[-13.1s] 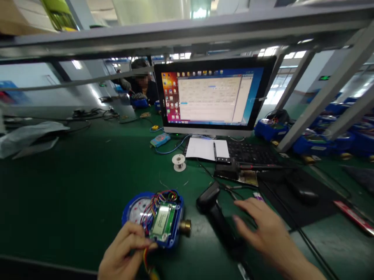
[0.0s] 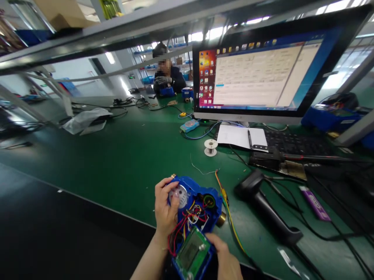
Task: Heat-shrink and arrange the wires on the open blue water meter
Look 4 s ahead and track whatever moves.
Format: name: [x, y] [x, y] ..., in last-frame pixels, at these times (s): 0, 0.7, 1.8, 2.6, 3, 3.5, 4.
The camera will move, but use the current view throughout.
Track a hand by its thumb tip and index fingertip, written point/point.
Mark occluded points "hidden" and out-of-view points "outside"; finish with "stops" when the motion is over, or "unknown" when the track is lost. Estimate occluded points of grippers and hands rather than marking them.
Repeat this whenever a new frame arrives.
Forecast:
blue water meter: [194, 208] [202, 187] stops
green LCD module in blue casing: [192, 254] [206, 230] [205, 218] [206, 227] stops
left hand: [175, 195]/[178, 185] [191, 210]/[195, 208] [205, 215]/[204, 199] [204, 212]/[207, 215] [223, 223]/[203, 191] [194, 193]/[191, 181] [196, 227]/[207, 230]
right hand: [194, 264]/[200, 233] [206, 252]/[218, 222] [216, 211]/[220, 215] [217, 190]/[217, 197] [210, 182]/[210, 186] [220, 202]/[219, 202] [216, 210]/[209, 201]

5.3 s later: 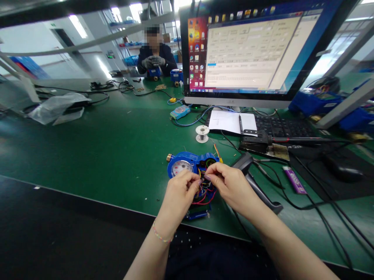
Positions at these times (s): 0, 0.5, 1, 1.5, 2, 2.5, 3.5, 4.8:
purple lighter: [295, 180] [295, 180] [295, 180] [298, 175] [301, 170] [237, 192] [242, 209] [216, 208]
left hand: [199, 181]/[200, 184] [197, 180]/[198, 186] [196, 182]/[200, 188] [200, 188]/[194, 183] [199, 179]/[201, 184] [198, 178]/[200, 184] [198, 182]/[184, 186] [201, 185]/[183, 188]
right hand: [207, 176]/[206, 177] [214, 180]/[212, 183] [208, 180]/[206, 184] [288, 166]/[281, 166] [290, 175]/[293, 176] [229, 193]/[221, 189] [237, 178]/[238, 217] [212, 190]/[215, 212]

